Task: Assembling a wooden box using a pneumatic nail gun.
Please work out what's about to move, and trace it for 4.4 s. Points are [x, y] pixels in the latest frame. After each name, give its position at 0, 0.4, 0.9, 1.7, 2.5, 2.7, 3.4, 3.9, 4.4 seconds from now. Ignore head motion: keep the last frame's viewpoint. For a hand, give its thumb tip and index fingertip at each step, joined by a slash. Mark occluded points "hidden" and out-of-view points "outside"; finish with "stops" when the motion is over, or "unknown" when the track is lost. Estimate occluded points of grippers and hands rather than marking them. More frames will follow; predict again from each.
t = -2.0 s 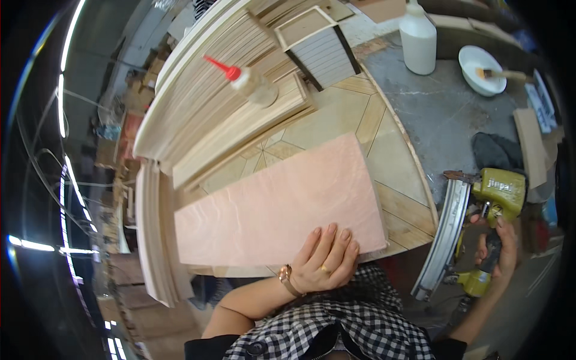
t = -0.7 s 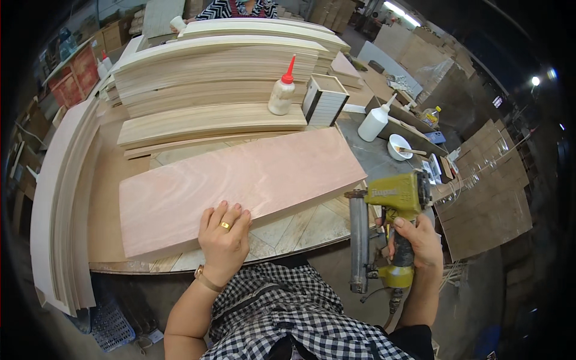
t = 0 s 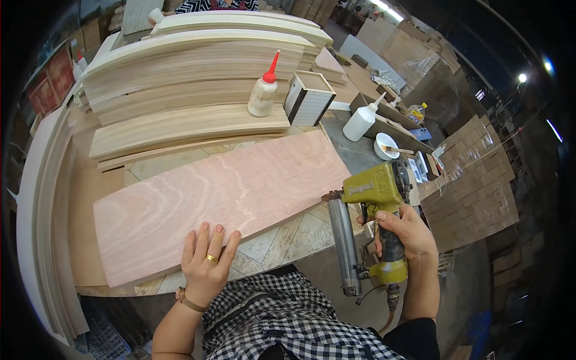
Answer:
yellow-green pneumatic nail gun: [378, 207] [375, 207] [373, 204] [358, 223] [315, 238] [308, 239] [317, 226] [247, 246] [223, 264]
long wooden box with plywood bottom: [225, 203] [221, 204] [216, 203] [181, 225] [167, 228] [167, 227] [156, 239] [149, 240] [129, 247]
left hand: [227, 247]/[235, 233] [226, 248]/[235, 232] [226, 249]/[235, 232] [186, 272]/[193, 259] [195, 267]/[199, 256] [196, 265]/[199, 256] [146, 273]/[138, 264] [169, 271]/[161, 265] [159, 276]/[154, 273]
right hand: [378, 212]/[370, 209] [373, 213]/[367, 209] [368, 209]/[364, 208] [355, 236]/[351, 223] [308, 253]/[310, 246] [301, 257]/[304, 251] [317, 248]/[309, 220] [246, 269]/[250, 249] [223, 295]/[222, 259]

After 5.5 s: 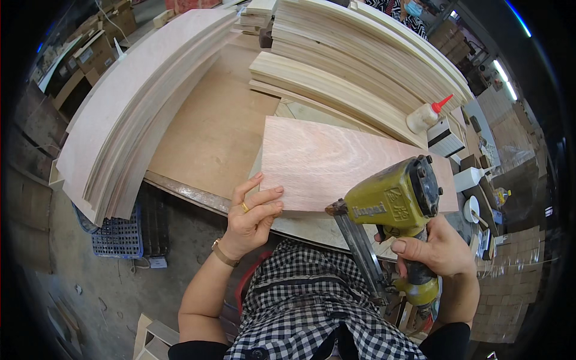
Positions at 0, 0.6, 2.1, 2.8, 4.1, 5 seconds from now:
yellow-green pneumatic nail gun: [396, 225] [412, 218] [359, 220] [401, 214] [409, 147] [410, 134]
long wooden box with plywood bottom: [360, 167] [365, 176] [341, 176] [345, 175] [358, 152] [371, 149]
left hand: [279, 211]/[280, 208] [271, 211]/[271, 196] [276, 217]/[278, 208] [213, 236]/[207, 224] [277, 135]/[281, 129] [319, 146]/[318, 140]
right hand: [390, 249]/[384, 230] [408, 236]/[399, 221] [353, 246]/[347, 224] [403, 235]/[393, 199] [413, 158]/[402, 158] [413, 138]/[401, 143]

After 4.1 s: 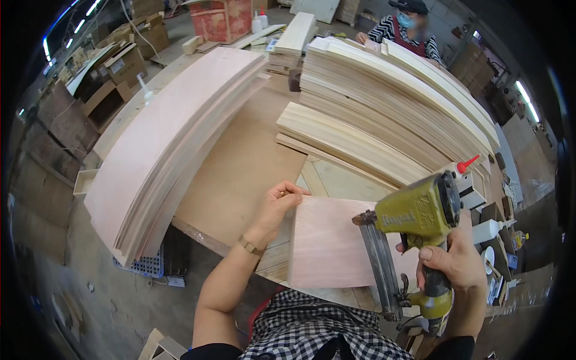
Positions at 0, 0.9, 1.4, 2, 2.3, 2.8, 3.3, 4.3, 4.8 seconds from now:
yellow-green pneumatic nail gun: [420, 236] [426, 213] [420, 209] [416, 211] [415, 211] [477, 237] [466, 227] [460, 213] [457, 214]
long wooden box with plywood bottom: [369, 245] [386, 229] [379, 229] [375, 230] [377, 232] [401, 229] [409, 238] [401, 235] [399, 236]
left hand: [301, 197]/[305, 191] [340, 211]/[340, 204] [340, 217]/[344, 206] [340, 216]/[344, 206] [340, 216]/[344, 206] [334, 212]/[338, 199] [391, 208]/[389, 208] [395, 222]/[387, 212] [395, 221]/[387, 212]
right hand: [420, 252]/[412, 242] [428, 220]/[417, 219] [419, 217]/[409, 217] [411, 221]/[403, 216] [407, 222]/[404, 224] [480, 244]/[471, 238] [469, 231]/[459, 230] [457, 218]/[451, 219] [452, 220]/[446, 221]

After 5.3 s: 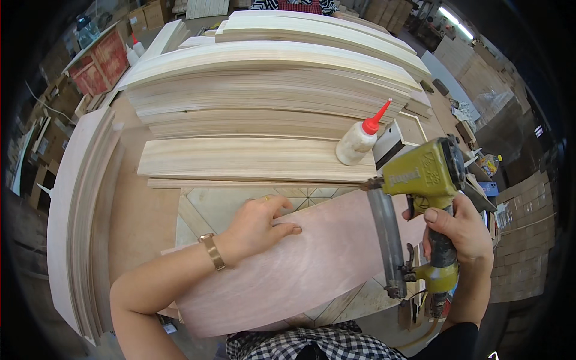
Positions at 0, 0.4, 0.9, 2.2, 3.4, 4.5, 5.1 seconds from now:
yellow-green pneumatic nail gun: [425, 200] [429, 194] [444, 208] [427, 247] [427, 220] [434, 245] [434, 245]
long wooden box with plywood bottom: [304, 259] [320, 253] [317, 270] [309, 287] [292, 277] [310, 269] [306, 284]
left hand: [298, 228]/[286, 212] [346, 199]/[339, 197] [339, 231]/[339, 226] [352, 247]/[350, 238] [157, 219]/[149, 199] [125, 255]/[126, 259] [130, 278]/[148, 269]
right hand: [426, 212]/[418, 200] [432, 198]/[425, 202] [449, 211]/[439, 207] [430, 256]/[419, 256] [424, 234]/[438, 224] [432, 270]/[427, 268] [425, 293]/[418, 276]

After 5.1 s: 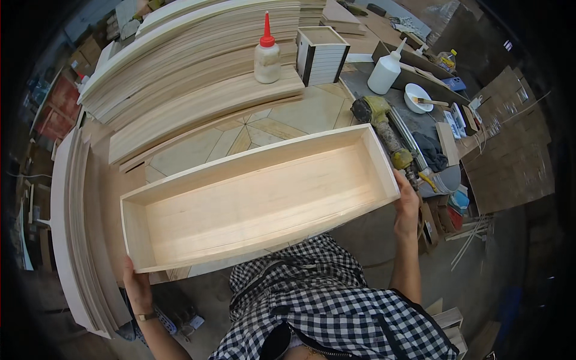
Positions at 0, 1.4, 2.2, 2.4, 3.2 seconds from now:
long wooden box with plywood bottom: [261, 200] [252, 121] [230, 180] [243, 183] [417, 170]
left hand: [122, 256]/[137, 245] [103, 240]/[94, 202] [104, 205]/[119, 189] [107, 204]/[120, 188] [454, 26]/outside
right hand: [406, 185]/[394, 173] [412, 163]/[405, 153] [353, 322]/[403, 258] [376, 337]/[419, 272] [412, 278]/[416, 271]

